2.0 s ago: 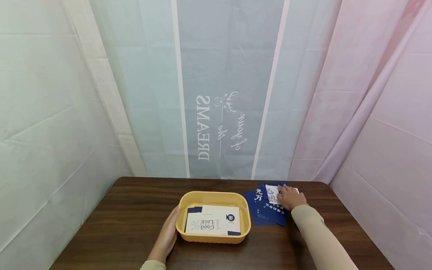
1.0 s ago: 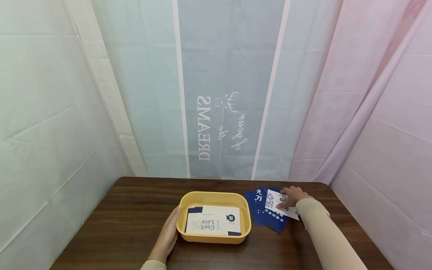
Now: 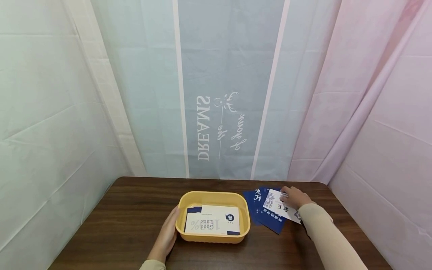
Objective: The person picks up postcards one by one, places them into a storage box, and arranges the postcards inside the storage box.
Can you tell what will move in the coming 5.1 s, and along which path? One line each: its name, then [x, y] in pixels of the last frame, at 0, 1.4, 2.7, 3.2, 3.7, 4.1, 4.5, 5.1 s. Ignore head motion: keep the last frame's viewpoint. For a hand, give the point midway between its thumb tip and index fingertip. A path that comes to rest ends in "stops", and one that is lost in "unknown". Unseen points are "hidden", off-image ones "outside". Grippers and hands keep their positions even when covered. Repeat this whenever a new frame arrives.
white postcard with blue floral pattern: [283, 205] [267, 193] [218, 209] [213, 211] [210, 214] [207, 218] stops
right hand: [286, 198] [271, 183] [220, 199] [214, 206] [210, 209] [210, 211] [210, 213] [214, 216]

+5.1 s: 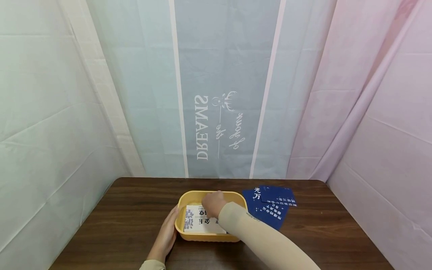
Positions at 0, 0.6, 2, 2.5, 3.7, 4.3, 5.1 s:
right hand: [213, 216] [212, 213] [259, 192] [272, 192] [277, 197] [280, 201] [279, 198]

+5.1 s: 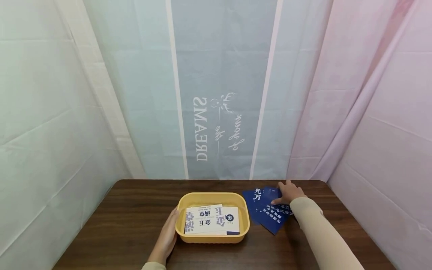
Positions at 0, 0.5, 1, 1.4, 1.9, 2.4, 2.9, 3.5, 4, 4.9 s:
blue postcard with small crescent moon: [279, 201] [277, 195] [264, 187] [247, 187] [229, 194] [223, 212] [221, 220] stops
right hand: [279, 198] [280, 189] [270, 178] [253, 177] [235, 184] [224, 200] [223, 211] [225, 218] [224, 219] [223, 213]

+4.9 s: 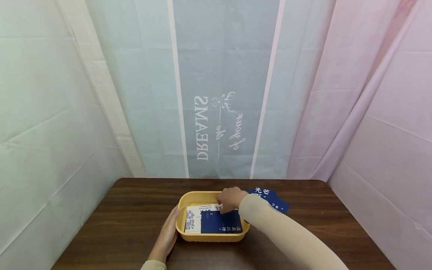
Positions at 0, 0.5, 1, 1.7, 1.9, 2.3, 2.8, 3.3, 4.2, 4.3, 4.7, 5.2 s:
blue postcard with three-line white quotation: [277, 204] [277, 204] [277, 204] [271, 213] [271, 212] [273, 211] [273, 210] [274, 213] [270, 204] [267, 203] [250, 199] [225, 206]
right hand: [224, 213] [241, 193] [267, 204] [276, 212] [277, 213] [279, 213] [279, 212] [273, 205] [269, 192] [267, 191] [248, 189] [223, 194]

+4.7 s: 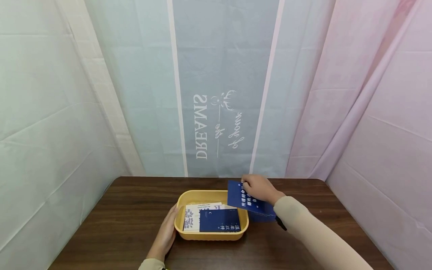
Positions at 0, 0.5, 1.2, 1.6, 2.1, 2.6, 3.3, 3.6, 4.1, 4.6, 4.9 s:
blue postcard with three-line white quotation: [248, 197] [224, 203] [209, 217] [206, 220] stops
right hand: [247, 187] [222, 193] [206, 207] [205, 216] [205, 220] [205, 220] [206, 220] [207, 215] [224, 194] [257, 196] [272, 200]

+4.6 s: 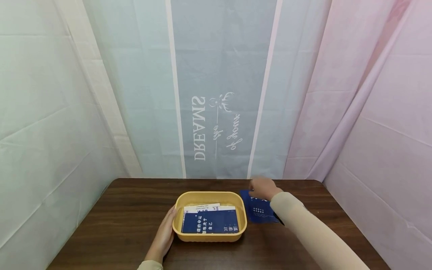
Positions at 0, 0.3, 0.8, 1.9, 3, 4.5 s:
blue postcard with four large white characters: [261, 205] [261, 205] [260, 206] [266, 205] [270, 203] [213, 210]
right hand: [255, 197] [270, 201] [272, 204] [277, 207] [280, 203] [216, 198]

